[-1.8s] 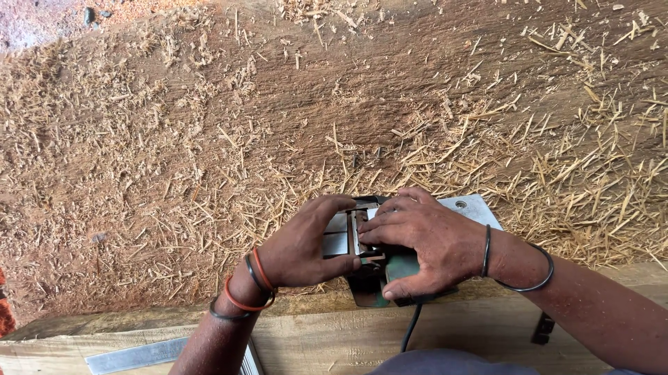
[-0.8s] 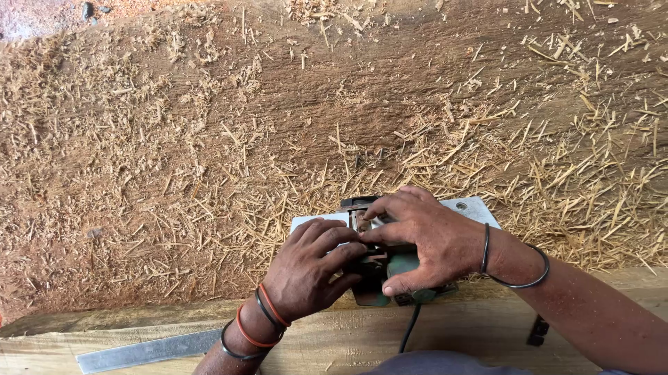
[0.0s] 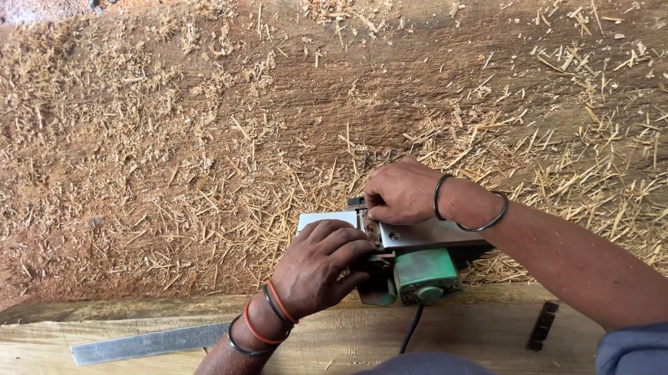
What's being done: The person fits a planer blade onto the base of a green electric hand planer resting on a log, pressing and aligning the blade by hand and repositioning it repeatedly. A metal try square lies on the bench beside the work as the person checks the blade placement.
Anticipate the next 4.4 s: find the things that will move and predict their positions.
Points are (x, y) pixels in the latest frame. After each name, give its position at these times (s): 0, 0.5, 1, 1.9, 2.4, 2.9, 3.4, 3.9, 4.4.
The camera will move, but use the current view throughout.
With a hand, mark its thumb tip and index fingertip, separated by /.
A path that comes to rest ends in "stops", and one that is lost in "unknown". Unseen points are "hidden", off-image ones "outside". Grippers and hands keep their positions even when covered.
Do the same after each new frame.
right hand: (374, 216)/(379, 208) (371, 215)/(374, 209) (371, 216)/(380, 211) (379, 249)/(380, 238) (380, 245)/(378, 232) (382, 245)/(381, 236) (383, 244)/(387, 234) (380, 242)/(383, 235) (384, 246)/(384, 238)

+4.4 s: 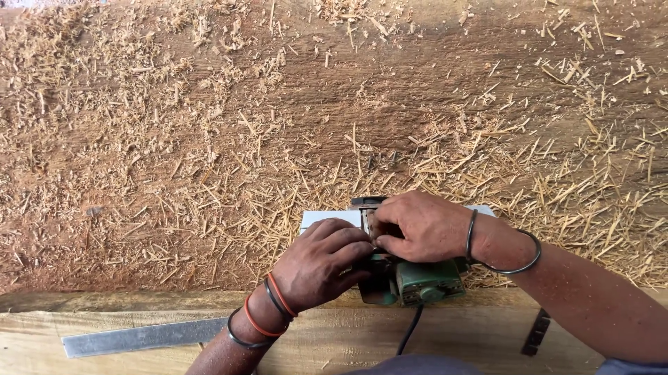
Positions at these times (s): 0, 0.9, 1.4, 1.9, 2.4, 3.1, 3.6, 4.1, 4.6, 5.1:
right hand: (383, 245)/(383, 237) (386, 245)/(382, 238) (380, 242)/(384, 234) (379, 242)/(382, 234) (379, 244)/(379, 234) (377, 209)/(379, 206) (379, 214)/(384, 211) (392, 158)/(389, 159) (397, 164)/(395, 160) (396, 163)/(400, 158)

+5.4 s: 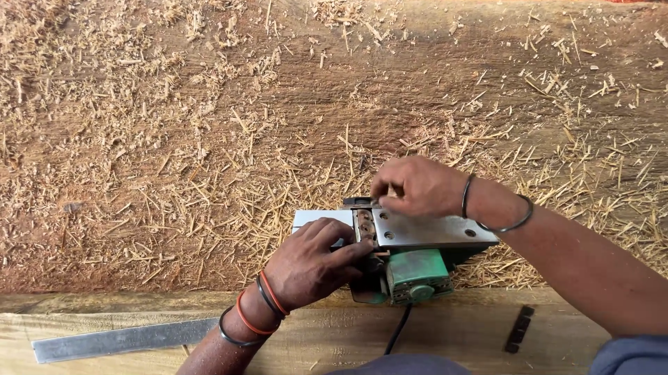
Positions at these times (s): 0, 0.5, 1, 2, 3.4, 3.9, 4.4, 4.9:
small dark bolt: (377, 202) (367, 225) (367, 226) hidden hidden hidden hidden hidden
right hand: (381, 199)/(380, 195) (372, 230)/(367, 222) (370, 229)/(370, 223) (360, 222)/(380, 220) (373, 223)/(376, 217) (365, 224)/(380, 223) (371, 228)/(375, 224) (365, 231)/(382, 222)

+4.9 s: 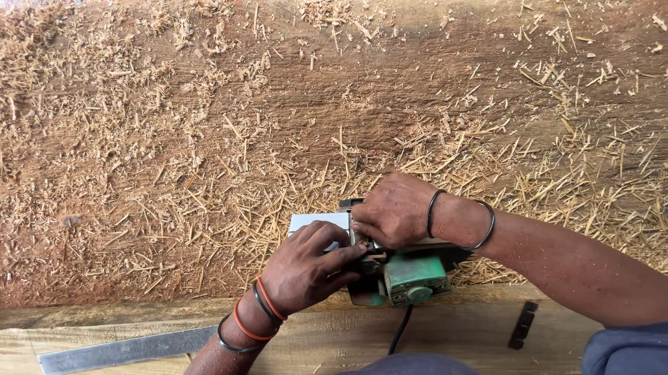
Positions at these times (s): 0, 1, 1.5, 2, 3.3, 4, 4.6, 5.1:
left hand: (357, 278)/(363, 250) (356, 276)/(363, 249) (357, 278)/(364, 249) (358, 278)/(365, 249) (357, 277)/(365, 250) (354, 279)/(347, 246) (350, 278)/(332, 247) (351, 278)/(348, 250)
right hand: (358, 230)/(375, 221) (359, 229)/(369, 220) (350, 227)/(372, 228) (362, 229)/(367, 222) (359, 228)/(369, 225) (362, 226)/(374, 219) (374, 219)/(372, 211) (374, 223)/(367, 213)

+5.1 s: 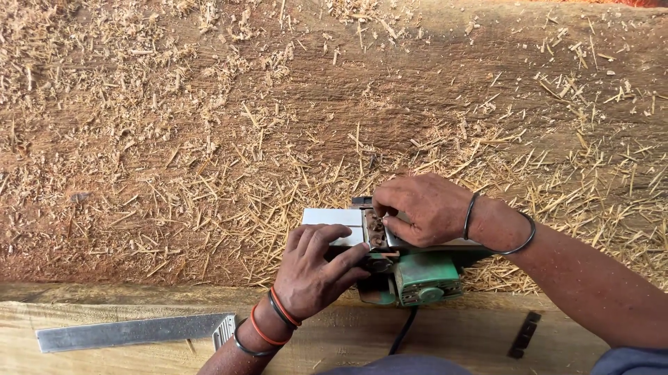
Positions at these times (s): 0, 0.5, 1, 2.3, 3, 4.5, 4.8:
left hand: (364, 276)/(364, 247) (358, 271)/(378, 250) stops
right hand: (390, 223)/(384, 212) (387, 226)/(381, 218) (375, 219)/(380, 213) (377, 218)/(376, 214) (381, 215)/(378, 213) (378, 225)/(380, 219) (376, 226)/(381, 219)

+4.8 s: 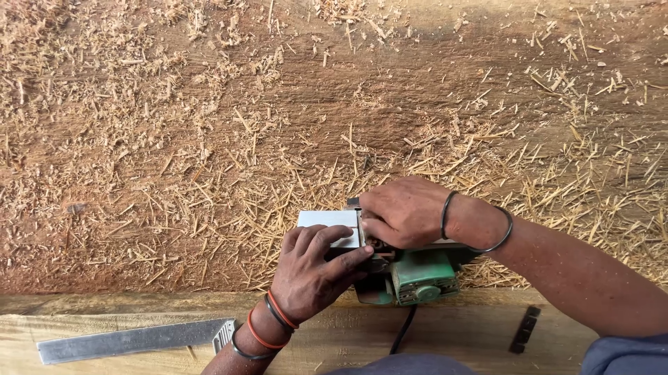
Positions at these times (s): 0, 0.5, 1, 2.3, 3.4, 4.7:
metal planer blade with clamp plate: (368, 231) (369, 231) (369, 232) (368, 232) (374, 261) (366, 235)
left hand: (360, 273)/(370, 248) (361, 274)/(372, 249) (361, 274)/(372, 249) (361, 276)/(369, 248) (370, 300)/(378, 277) (358, 276)/(369, 250)
right hand: (370, 225)/(376, 218) (370, 225)/(372, 220) (365, 222)/(375, 217) (364, 223)/(373, 217) (372, 254)/(377, 243) (366, 228)/(371, 219)

